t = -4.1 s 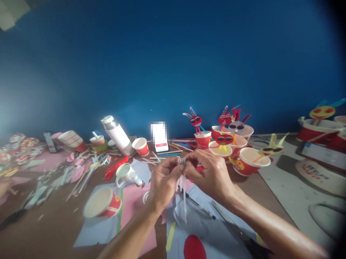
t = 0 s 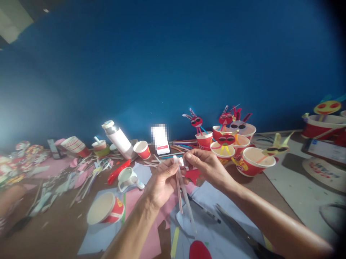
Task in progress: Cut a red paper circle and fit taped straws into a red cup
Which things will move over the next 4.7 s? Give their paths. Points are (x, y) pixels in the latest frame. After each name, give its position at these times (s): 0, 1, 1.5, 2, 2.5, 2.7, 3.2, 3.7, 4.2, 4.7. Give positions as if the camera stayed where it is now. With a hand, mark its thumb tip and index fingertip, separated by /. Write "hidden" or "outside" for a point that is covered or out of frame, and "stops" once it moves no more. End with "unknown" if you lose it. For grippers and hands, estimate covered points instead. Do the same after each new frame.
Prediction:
bundle of taped white and pink straws: (183, 191) (181, 188) (182, 189) (182, 188) (179, 189) (177, 192) (175, 197) (177, 193) (178, 189) (180, 192)
left hand: (180, 164)/(183, 159) (181, 165)/(185, 164) (182, 166)/(184, 166) (183, 169)/(182, 167) (181, 167)/(178, 168) (180, 166)/(180, 164) (182, 167)/(180, 156) (179, 165)/(180, 167) (177, 164)/(178, 164) (180, 169)/(183, 166)
right hand: (186, 154)/(186, 163) (182, 165)/(183, 163) (182, 167)/(182, 164) (183, 167)/(184, 170) (184, 166)/(184, 168) (184, 163)/(186, 167) (184, 162)/(185, 166) (182, 164)/(184, 168) (183, 164)/(182, 168) (185, 165)/(182, 166)

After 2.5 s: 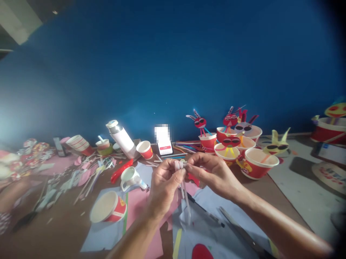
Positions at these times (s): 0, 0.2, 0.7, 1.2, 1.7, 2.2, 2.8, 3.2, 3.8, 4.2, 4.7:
bundle of taped white and pink straws: (183, 191) (181, 193) (179, 198) (180, 194) (182, 191) (184, 194) (186, 199) (190, 194) (187, 196) (187, 195) (188, 198)
left hand: (185, 168)/(183, 169) (184, 168)/(184, 165) (186, 168)/(184, 157) (184, 166)/(184, 168) (181, 165)/(182, 165) (184, 170)/(188, 168) (188, 174)/(191, 168) (182, 164)/(186, 164) (186, 167)/(189, 164) (188, 169)/(190, 167) (188, 171)/(190, 167)
right hand: (188, 167)/(189, 170) (189, 164)/(190, 169) (189, 163)/(189, 167) (186, 165)/(188, 170) (188, 165)/(187, 169) (189, 166)/(186, 168) (193, 166)/(190, 170) (189, 159)/(187, 164) (190, 165)/(185, 167) (194, 168)/(187, 167) (192, 167)/(186, 167)

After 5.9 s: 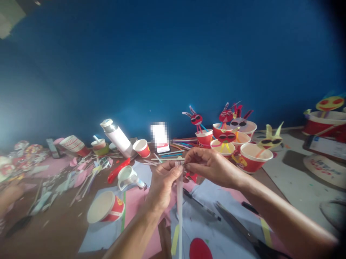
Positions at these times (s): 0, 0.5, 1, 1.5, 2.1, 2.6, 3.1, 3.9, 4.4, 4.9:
bundle of taped white and pink straws: (180, 201) (173, 207) (173, 209) (178, 191) (181, 195) (179, 200) (180, 197) (185, 202) (184, 203) (185, 198)
left hand: (183, 165)/(185, 168) (182, 166)/(180, 168) (182, 165)/(182, 168) (175, 159)/(176, 160) (181, 161)/(183, 165) (183, 163)/(187, 168) (185, 167)/(190, 162) (184, 171)/(193, 165) (184, 174)/(195, 168) (186, 173)/(195, 165)
right hand: (187, 166)/(186, 166) (188, 168)/(187, 169) (190, 170)/(188, 170) (184, 158)/(185, 162) (185, 162)/(188, 169) (188, 164)/(190, 171) (188, 162)/(190, 169) (187, 166)/(186, 174) (185, 167)/(181, 168) (182, 164)/(181, 159)

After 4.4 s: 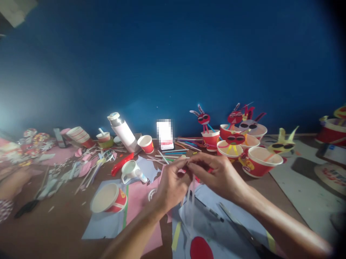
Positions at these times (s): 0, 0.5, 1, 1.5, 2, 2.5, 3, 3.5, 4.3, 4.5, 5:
bundle of taped white and pink straws: (190, 201) (191, 196) (189, 188) (194, 190) (195, 191) (200, 193) (205, 200) (207, 190) (203, 183) (202, 182) (195, 183)
left hand: (191, 172)/(203, 166) (193, 172)/(202, 164) (186, 163)/(189, 151) (190, 164)/(191, 154) (185, 156)/(188, 158) (182, 155)/(190, 156) (189, 162)/(189, 162) (190, 163)/(192, 157) (181, 155)/(190, 165) (177, 151)/(188, 156) (179, 156)/(181, 160)
right hand: (192, 165)/(188, 166) (189, 162)/(188, 157) (190, 157)/(188, 163) (188, 158)/(189, 164) (186, 162)/(187, 166) (189, 158)/(190, 162) (192, 162)/(193, 170) (189, 164)/(188, 174) (190, 161)/(189, 172) (188, 160)/(189, 172) (184, 166)/(184, 177)

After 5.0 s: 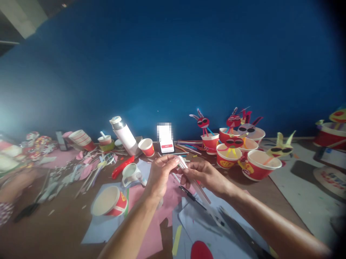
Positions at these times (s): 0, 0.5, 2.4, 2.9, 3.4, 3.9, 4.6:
bundle of taped white and pink straws: (195, 185) (195, 185) (136, 222) (128, 226) (147, 207) (162, 193) (168, 196)
roll of clear tape: hidden hidden (150, 205) (150, 205) (176, 178) (184, 172) (181, 177)
left hand: (179, 159)/(181, 163) (179, 158)/(183, 163) (137, 184)/(141, 180) (136, 185)/(141, 181) (153, 179)/(153, 178) (173, 174)/(170, 179) (180, 175)/(180, 177)

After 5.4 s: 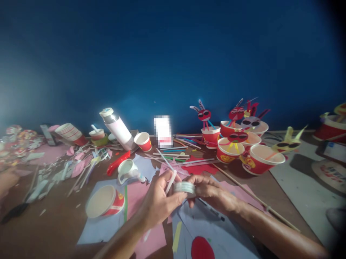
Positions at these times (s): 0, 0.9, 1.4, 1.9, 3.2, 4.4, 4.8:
bundle of taped white and pink straws: (162, 198) (166, 200) (168, 198) (168, 200) (170, 201) (170, 201) (169, 194)
roll of clear tape: (185, 189) (190, 188) (192, 183) (191, 182) (191, 179) (192, 178) (190, 182)
left hand: (187, 193)/(182, 188) (187, 188)/(186, 186) (184, 183)/(187, 178) (188, 184)/(188, 182) (189, 184)/(189, 176) (193, 182)/(191, 177) (194, 187)/(193, 181)
right hand: (196, 190)/(188, 190) (194, 189)/(193, 190) (198, 180)/(196, 185) (196, 184)/(193, 183) (201, 176)/(196, 181) (201, 176)/(195, 178) (199, 178)/(198, 179)

